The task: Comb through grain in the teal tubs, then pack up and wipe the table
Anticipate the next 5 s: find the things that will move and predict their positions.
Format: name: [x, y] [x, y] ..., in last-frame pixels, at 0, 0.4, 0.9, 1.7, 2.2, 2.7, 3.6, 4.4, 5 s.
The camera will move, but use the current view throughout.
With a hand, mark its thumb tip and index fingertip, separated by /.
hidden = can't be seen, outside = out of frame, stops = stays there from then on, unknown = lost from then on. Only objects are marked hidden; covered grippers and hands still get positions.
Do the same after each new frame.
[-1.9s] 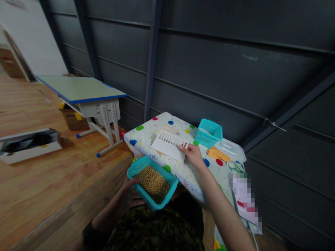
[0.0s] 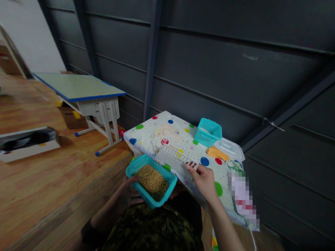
white slotted plastic divider: [176, 160] [176, 157] [176, 158] [174, 155] [172, 154] [170, 159] [176, 145] [185, 146] [183, 147]
right hand: [187, 164]/[185, 169] [185, 159]/[183, 164] [186, 162]/[186, 171] [181, 157]/[180, 165] [178, 157]/[176, 161] [177, 163]/[175, 170] [183, 145]/[183, 149] [193, 146]/[193, 151] [192, 147]/[192, 152]

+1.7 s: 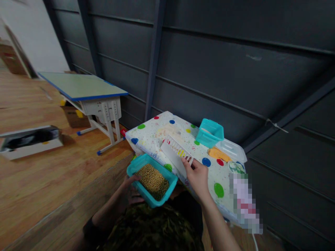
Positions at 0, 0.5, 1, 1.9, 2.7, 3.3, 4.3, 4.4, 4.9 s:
white slotted plastic divider: [176, 155] [174, 154] [172, 159] [177, 145] [187, 147] [185, 148] [183, 147] stops
right hand: [183, 158]/[181, 165] [180, 157]/[177, 161] [178, 164]/[177, 170] [185, 146]/[185, 150] [195, 147]/[194, 151] [194, 148]/[193, 153] [191, 148]/[190, 152] stops

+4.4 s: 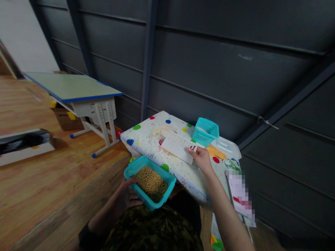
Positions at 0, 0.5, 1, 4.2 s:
white slotted plastic divider: [179, 147] [178, 147] [177, 148] [186, 162]
teal tub of beans: [150, 182] [150, 182] [151, 182] [156, 188]
left hand: [139, 179]/[136, 177] [139, 179]/[136, 178] [139, 178]/[136, 177] [145, 186]/[144, 184]
right hand: [187, 147]/[186, 151] [186, 148]/[186, 153] [185, 149]/[184, 153] [198, 172]/[193, 171]

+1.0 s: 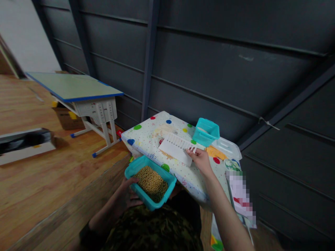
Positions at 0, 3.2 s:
white slotted plastic divider: [177, 149] [187, 163]
teal tub of beans: [151, 182] [156, 188]
left hand: [139, 178]/[136, 177] [146, 186]/[144, 184]
right hand: [185, 150]/[185, 154] [199, 172]/[193, 172]

